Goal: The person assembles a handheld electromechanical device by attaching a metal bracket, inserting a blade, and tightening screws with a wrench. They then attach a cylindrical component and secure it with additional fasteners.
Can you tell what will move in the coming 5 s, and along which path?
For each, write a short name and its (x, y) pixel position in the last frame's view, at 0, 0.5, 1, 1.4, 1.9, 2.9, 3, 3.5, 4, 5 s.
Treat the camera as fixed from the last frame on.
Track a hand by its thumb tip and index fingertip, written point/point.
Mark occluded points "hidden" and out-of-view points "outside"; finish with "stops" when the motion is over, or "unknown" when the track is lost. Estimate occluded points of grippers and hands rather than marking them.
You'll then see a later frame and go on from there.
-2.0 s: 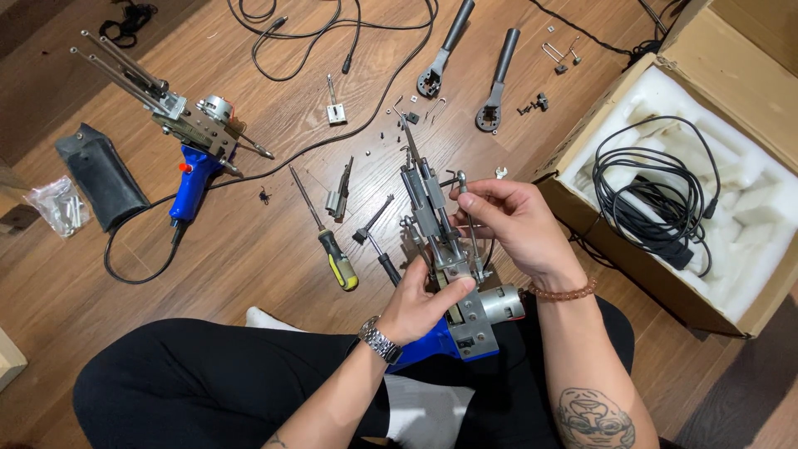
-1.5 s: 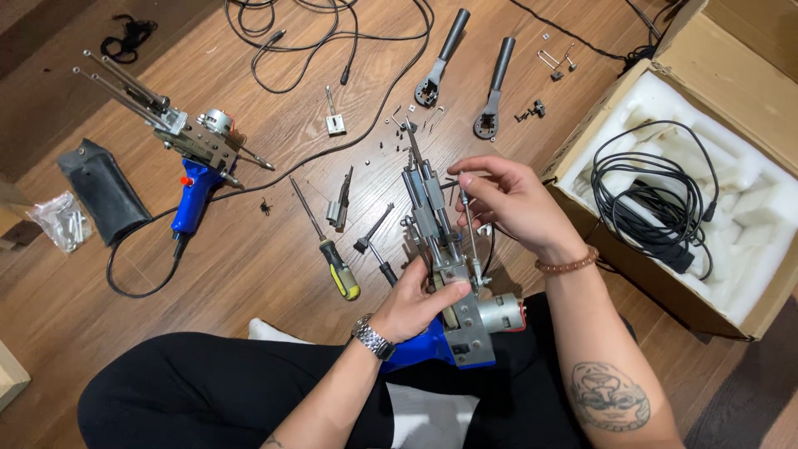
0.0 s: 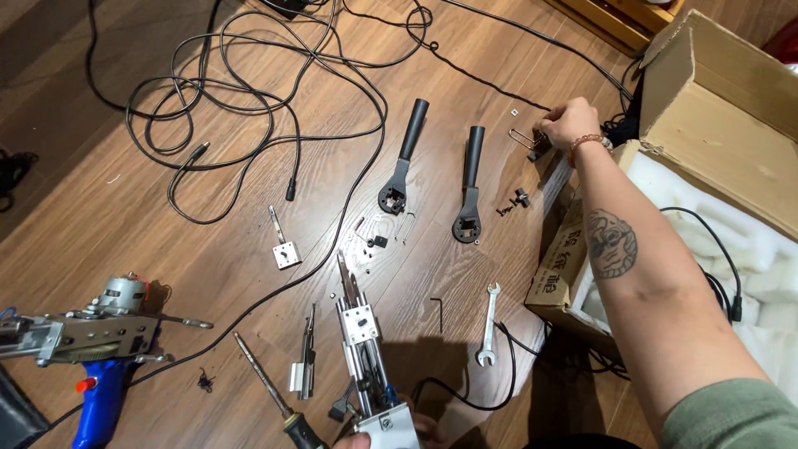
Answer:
tufting gun with blue handle and silver body: hidden hidden (375, 408) (387, 437) outside outside outside outside outside outside
coiled metal spring guide: hidden hidden (524, 101) (472, 308) (449, 400) (433, 398) (435, 381) (431, 390) (425, 393) (419, 395)
small square metal spacer: (514, 112) (490, 154) (451, 221) (397, 316) (372, 384) (371, 377) (381, 356) (382, 354) (382, 350) (396, 356)
right hand: (532, 125)/(542, 126) (513, 111)/(526, 115) (494, 106)/(497, 106) (402, 329)/(390, 312) (375, 403)/(368, 379) (373, 407)/(367, 374) (389, 419)/(386, 343) (410, 390)/(412, 375) (426, 424)/(408, 377) (446, 412)/(427, 404)

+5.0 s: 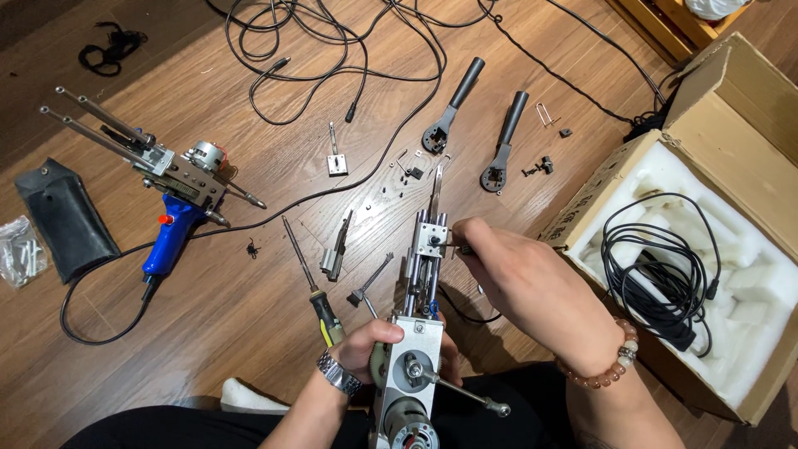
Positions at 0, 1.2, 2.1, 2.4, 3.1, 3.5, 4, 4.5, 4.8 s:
tufting gun with blue handle and silver body: (416, 333) (409, 327) (407, 339) (404, 340) (426, 333) (423, 335) (425, 342) (415, 355) (414, 355)
coiled metal spring guide: (461, 248) (453, 237) (449, 234) (448, 233) hidden hidden hidden (461, 260) (463, 259)
small square metal spacer: (434, 241) (421, 233) (415, 232) (414, 232) hidden hidden hidden hidden hidden
left hand: (397, 337)/(446, 339) (389, 330)/(439, 328) (388, 329)/(428, 334) (387, 332)/(447, 352) (414, 322)/(437, 326) (414, 325)/(428, 334) (414, 340)/(427, 346) (413, 363)/(443, 361) (408, 356)/(450, 357)
right hand: (479, 267)/(468, 253) (454, 258)/(449, 218) (502, 289)/(491, 264) (478, 272)/(473, 237) (422, 279)/(440, 239) (414, 276)/(431, 234) (413, 262)/(416, 246) (416, 264)/(423, 248) (412, 262)/(413, 244)

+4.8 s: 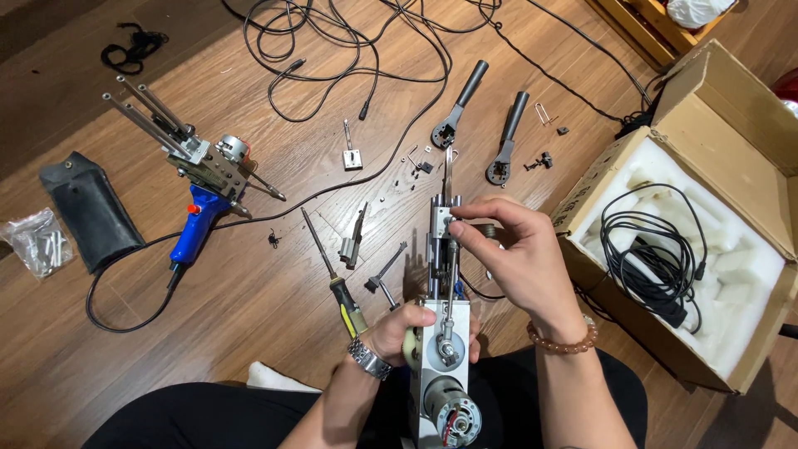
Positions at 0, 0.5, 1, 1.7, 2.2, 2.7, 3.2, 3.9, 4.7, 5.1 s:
tufting gun with blue handle and silver body: (445, 318) (456, 315) (445, 328) (453, 321) (454, 322) (442, 305) (438, 304) (429, 293) stops
silver open-end wrench: (506, 247) (506, 247) (506, 247) (506, 247) (506, 247) (506, 247) (509, 234) (493, 240) (480, 236) (481, 237)
coiled metal spring guide: (487, 231) (499, 232) (495, 259) (490, 268) (491, 269) (471, 237) (465, 232) (445, 215) (450, 217) (454, 221)
left hand: (441, 319)/(477, 320) (450, 317)/(478, 334) (428, 332)/(473, 322) (435, 327)/(477, 319) (438, 328)/(479, 320) (428, 303)/(465, 306) (426, 303)/(468, 307) (411, 282)/(454, 294) (413, 283)/(458, 294) (418, 286)/(457, 298)
right hand: (450, 228)/(451, 211) (453, 234)/(463, 205) (475, 261)/(474, 199) (480, 268)/(487, 210) (483, 269)/(489, 212) (512, 229)/(510, 201) (492, 261)/(507, 260) (494, 262)/(507, 252) (489, 249)/(499, 249) (490, 253)/(506, 250)

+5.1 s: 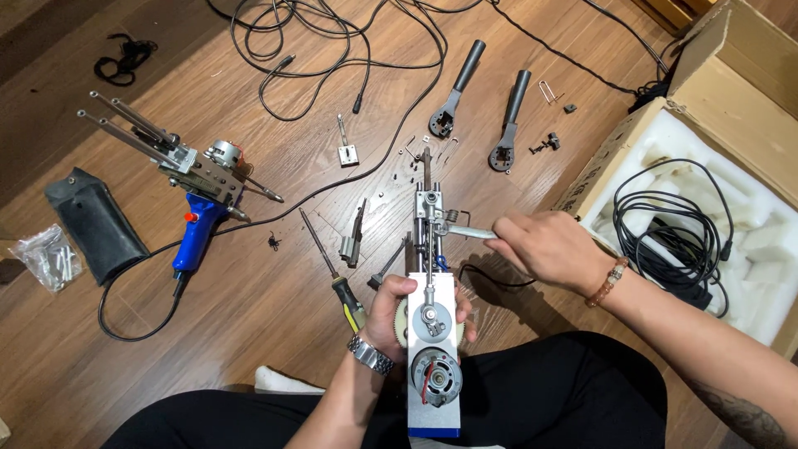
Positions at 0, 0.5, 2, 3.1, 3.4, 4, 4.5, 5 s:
tufting gun with blue handle and silver body: (430, 294) (432, 294) (436, 299) (445, 308) (446, 312) (442, 316) (442, 316) (438, 308)
silver open-end wrench: (478, 232) (479, 246) (507, 224) (504, 150) (532, 188) (518, 207) (532, 204) (507, 210)
coiled metal spring guide: (450, 216) (451, 215) (468, 217) (483, 217) (486, 223) (483, 230) (482, 231) (470, 217)
left hand: (415, 286)/(457, 296) (415, 286)/(461, 295) (423, 295)/(467, 301) (432, 307)/(470, 321) (430, 311)/(474, 308) (424, 319)/(472, 308) (425, 318)/(471, 312) (421, 309)/(465, 302)
right hand: (491, 247)/(508, 243) (489, 253)/(505, 254) (524, 239)/(529, 239) (516, 169)/(490, 186) (492, 231)/(483, 215) (474, 237)/(474, 226) (483, 243)/(484, 223) (500, 224)/(503, 215)

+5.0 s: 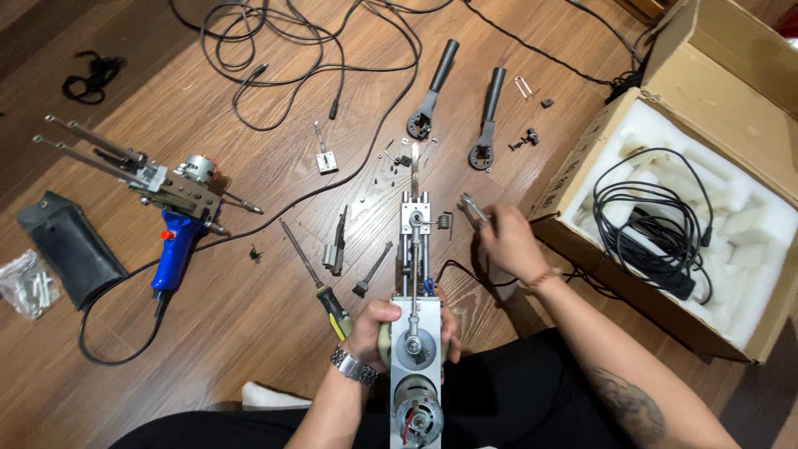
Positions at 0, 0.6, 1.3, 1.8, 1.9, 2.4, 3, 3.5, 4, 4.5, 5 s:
silver open-end wrench: (476, 212) (467, 243) stops
small metal nut: (487, 172) (488, 171) (417, 204) (409, 216) (409, 217) (408, 219) (411, 214) (412, 217) (413, 218) stops
left hand: (398, 317)/(442, 306) (398, 311)/(437, 299) (402, 309)/(446, 325) (405, 310)/(451, 330) (406, 310)/(454, 329) (408, 313)/(450, 323) (410, 311)/(452, 319) (410, 311)/(453, 322) (411, 312)/(455, 326) stops
right hand: (480, 223)/(483, 213) (489, 174)/(493, 176) (424, 214)/(413, 202) (415, 232)/(411, 220) (417, 231)/(413, 225) (418, 229)/(442, 234) (420, 227)/(437, 226) (415, 231)/(437, 218) (411, 229)/(440, 218) (414, 224)/(451, 230) (414, 225)/(449, 227)

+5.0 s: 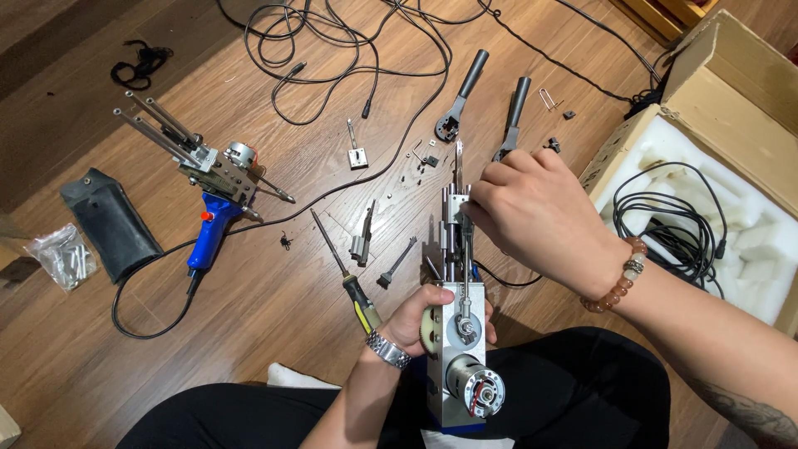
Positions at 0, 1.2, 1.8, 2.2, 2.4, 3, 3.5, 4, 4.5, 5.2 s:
tufting gun with blue handle and silver body: (460, 303) (460, 298) (450, 313) (448, 314) (449, 318) (451, 319) (457, 317) (461, 321) (460, 327) (463, 329)
silver open-end wrench: (515, 229) (515, 229) (515, 229) (515, 229) (515, 229) (515, 229) (502, 208) (577, 179) (545, 179) (554, 178)
coiled metal spring guide: hidden hidden (479, 221) (475, 227) (478, 231) (484, 236) (493, 242) (507, 253) (511, 258) (516, 262)
small metal nut: (468, 206) (469, 199) (449, 215) (445, 217) (447, 220) (455, 224) (465, 227) (478, 234) (486, 239) (493, 241)
left hand: (450, 297)/(489, 313) (455, 292)/(459, 291) (438, 320)/(489, 299) (434, 325)/(483, 301) (435, 328)/(484, 302) (437, 327)/(482, 307) (442, 327)/(486, 310) (446, 323)/(488, 310) (447, 328)/(489, 316) (449, 329)/(491, 317)
right hand: (463, 209)/(495, 214) (478, 205)/(490, 207) (479, 221)/(471, 208) (475, 225)/(472, 219) (479, 229)/(474, 228) (525, 177)/(520, 161) (490, 228)/(500, 223) (564, 203)/(544, 203) (527, 198)/(509, 203) (527, 196)/(519, 204)

